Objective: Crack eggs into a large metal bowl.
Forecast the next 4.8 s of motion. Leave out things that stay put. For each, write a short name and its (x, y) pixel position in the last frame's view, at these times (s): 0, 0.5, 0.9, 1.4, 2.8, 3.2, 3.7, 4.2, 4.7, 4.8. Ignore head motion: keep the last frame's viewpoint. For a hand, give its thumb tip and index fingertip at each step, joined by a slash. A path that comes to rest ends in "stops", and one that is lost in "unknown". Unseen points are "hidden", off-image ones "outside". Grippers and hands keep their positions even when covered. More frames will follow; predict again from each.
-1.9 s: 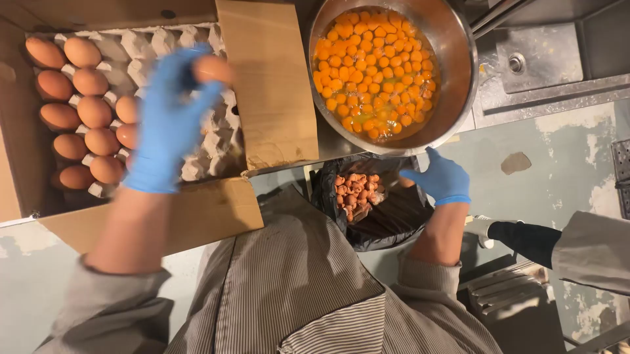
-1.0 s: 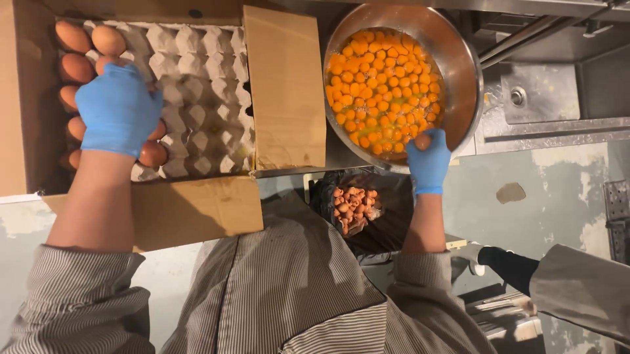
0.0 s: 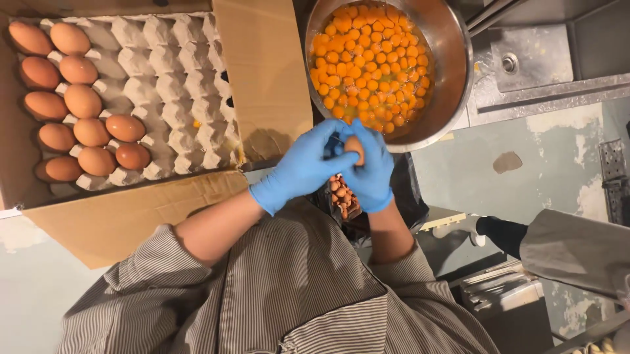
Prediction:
brown egg: (353, 150) (412, 146) (415, 108) (445, 142) hidden hidden hidden hidden hidden hidden
brown egg: (125, 128) (125, 128) (141, 127) (132, 120) (421, 111) (379, 182) hidden hidden hidden hidden
brown egg: (132, 156) (132, 156) (132, 156) (132, 156) (128, 152) (252, 117) (399, 137) (413, 114) (383, 185) hidden
brown egg: (70, 38) (70, 38) (70, 38) (70, 38) (70, 38) (70, 38) (70, 38) (99, 43) (221, 82) (278, 106)
left hand: (348, 153)/(345, 133) (141, 133)/(106, 131) (140, 137)/(115, 139) (137, 134)/(111, 117) (139, 164)/(122, 144) (262, 139)/(250, 98) (247, 93)/(225, 48) (94, 55)/(76, 51) (229, 103)/(215, 82) (285, 126)/(277, 102)
right hand: (336, 150)/(361, 122) (400, 141)/(413, 135) (400, 105)/(416, 99) (427, 143)/(445, 133) (406, 107)/(423, 101) (390, 178)/(415, 150) (385, 133)/(398, 128) (400, 108)/(413, 107) (387, 173)/(419, 152) (384, 165)/(415, 141)

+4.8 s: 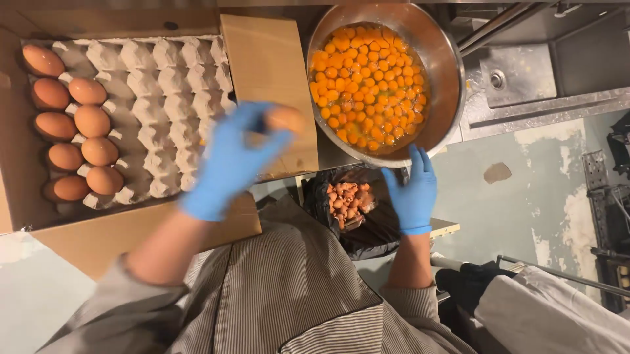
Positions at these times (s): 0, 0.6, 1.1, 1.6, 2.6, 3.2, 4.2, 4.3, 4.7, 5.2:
brown egg: (285, 120) (399, 151) (426, 123) (363, 192) hidden hidden hidden hidden hidden hidden
brown egg: (43, 61) (43, 61) (150, 88) (255, 115) (416, 125) (395, 189) hidden hidden hidden hidden
brown egg: (88, 91) (88, 91) (88, 91) (88, 91) (106, 84) (285, 121) (408, 127) (410, 125) (432, 177) hidden
brown egg: (50, 93) (50, 93) (50, 93) (50, 93) (50, 93) (50, 93) (69, 87) (69, 87) (120, 85) (395, 143)
left hand: (289, 137)/(281, 113) (136, 66)/(95, 44) (60, 57)/(28, 49) (263, 134)/(252, 106) (106, 83)/(79, 88) (283, 136)/(274, 104) unknown
right hand: (384, 171)/(414, 148) (386, 149)/(397, 141) (409, 119)/(428, 116) (378, 172)/(415, 138) (403, 120)/(418, 116) (392, 170)/(416, 140) (391, 121)/(407, 120) (394, 119)/(409, 119) (420, 172)/(444, 156) (379, 143)/(394, 132)

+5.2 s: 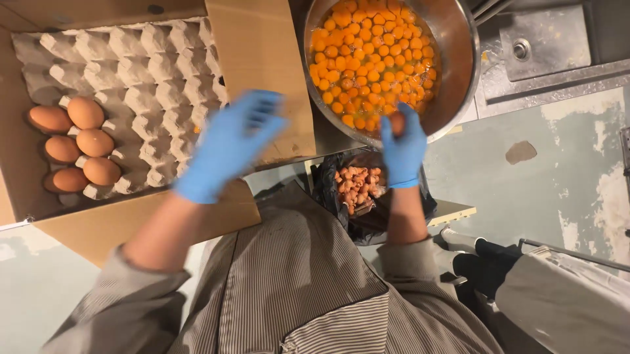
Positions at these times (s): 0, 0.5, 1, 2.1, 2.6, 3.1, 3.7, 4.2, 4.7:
brown egg: (397, 123) (415, 105) (423, 88) hidden hidden hidden hidden hidden hidden
brown egg: (86, 112) (86, 112) (84, 105) (229, 92) (400, 132) (404, 103) (400, 172) hidden hidden
brown egg: (50, 119) (50, 119) (50, 119) (50, 119) (50, 119) (53, 109) (143, 81) (406, 127) (428, 97)
brown egg: (94, 143) (94, 143) (94, 143) (94, 143) (94, 143) (94, 143) (94, 143) (94, 143) (94, 127)
left hand: (280, 123)/(273, 102) (96, 125)/(58, 98) (100, 118)/(69, 107) (240, 110)/(220, 77) (248, 105)/(226, 72) (83, 109)/(67, 106) (153, 111)/(131, 82) (263, 113)/(241, 70) (106, 131)/(83, 119)
right hand: (379, 123)/(395, 111) (400, 103)/(422, 90) (408, 86)/(426, 79) (427, 138)/(436, 138) (388, 126)/(402, 114) (395, 101)/(411, 93) (413, 157)/(450, 128) (390, 124)/(406, 115) (416, 90)/(433, 89)

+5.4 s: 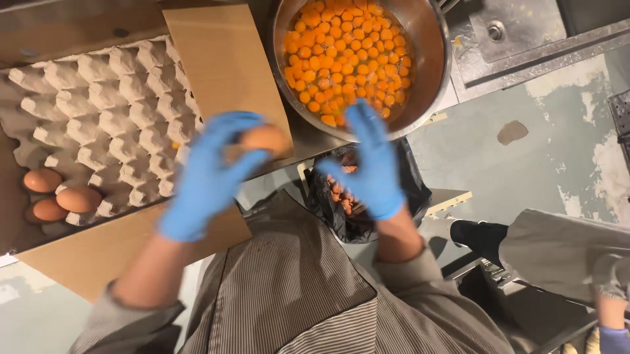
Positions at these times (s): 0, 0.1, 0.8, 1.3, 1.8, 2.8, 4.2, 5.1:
brown egg: (264, 142) (299, 152) (399, 99) (407, 161) hidden hidden hidden hidden
brown egg: (79, 199) (79, 199) (87, 191) (50, 182) (329, 158) (407, 124) (436, 128) hidden
brown egg: (42, 180) (42, 180) (42, 180) (42, 180) (42, 180) (46, 185) (28, 172) (395, 131)
left hand: (260, 155)/(254, 124) (295, 161)/(290, 127) (105, 197)/(90, 174) (68, 192)/(62, 188) (325, 167)/(311, 125) (62, 194)/(33, 206) (44, 190)/(36, 182) (84, 198)/(57, 202)
right hand: (323, 163)/(350, 111) (299, 167)/(310, 125) (385, 98)/(403, 87) (406, 158)/(426, 139) (321, 165)/(334, 132) (396, 123)/(408, 114) (424, 125)/(445, 108) (387, 124)/(401, 113)

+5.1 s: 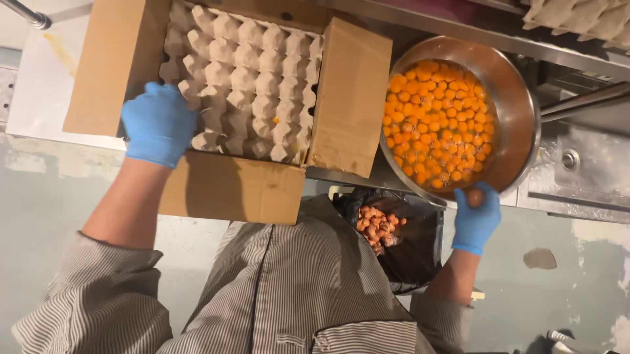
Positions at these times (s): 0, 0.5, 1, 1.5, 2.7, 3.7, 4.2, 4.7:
brown egg: (474, 197) (500, 186) hidden hidden hidden hidden hidden hidden
brown egg: hidden (167, 107) (438, 194) (472, 189) hidden hidden hidden hidden
gray pulp egg tray: (241, 84) (241, 84) (241, 84) (236, 80) (206, 58) outside outside outside
left hand: (196, 114)/(175, 106) (172, 114)/(160, 113) (407, 180)/(414, 172) (246, 134)/(258, 105) (206, 90)/(183, 52) (170, 174)/(164, 153) (170, 181)/(161, 157) (221, 162)/(213, 148)
right hand: (458, 188)/(475, 186) (481, 174)/(499, 176) (396, 191)/(434, 168) (451, 185)/(468, 181) (342, 148)/(375, 121) outside unknown

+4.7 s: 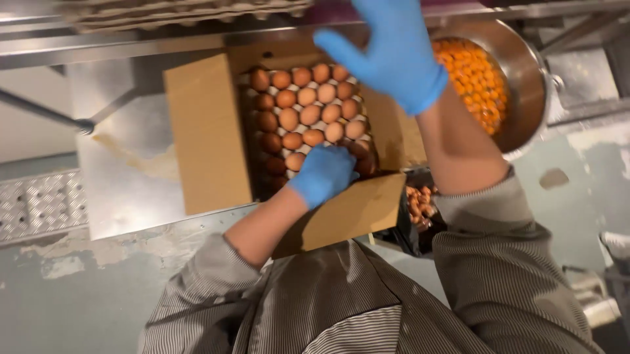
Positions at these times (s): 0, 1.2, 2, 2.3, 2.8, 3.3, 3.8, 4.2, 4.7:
brown egg: (364, 167) (493, 174) (538, 152) (486, 208) hidden hidden hidden hidden hidden
brown egg: (360, 148) (360, 148) (367, 135) (472, 128) (512, 166) (509, 135) (529, 122) (531, 184) hidden
brown egg: (355, 129) (355, 129) (355, 129) (355, 129) (359, 127) (363, 124) (363, 123) (420, 82) (512, 148)
left hand: (357, 178)/(342, 169) (388, 123)/(374, 119) (373, 140)/(365, 132) (481, 137)/(483, 112) (428, 80)/(423, 80) (360, 125)/(353, 116) (365, 133)/(355, 112) (423, 96)/(420, 74) (495, 124)/(492, 101)
right hand: (323, 40)/(331, 6) (498, 165)/(504, 166) (540, 140)/(555, 137) (517, 176)/(542, 155) (502, 160)/(517, 157) (501, 131)/(515, 127) (516, 121)/(537, 117) (521, 181)/(541, 169) (500, 147)/(510, 137)

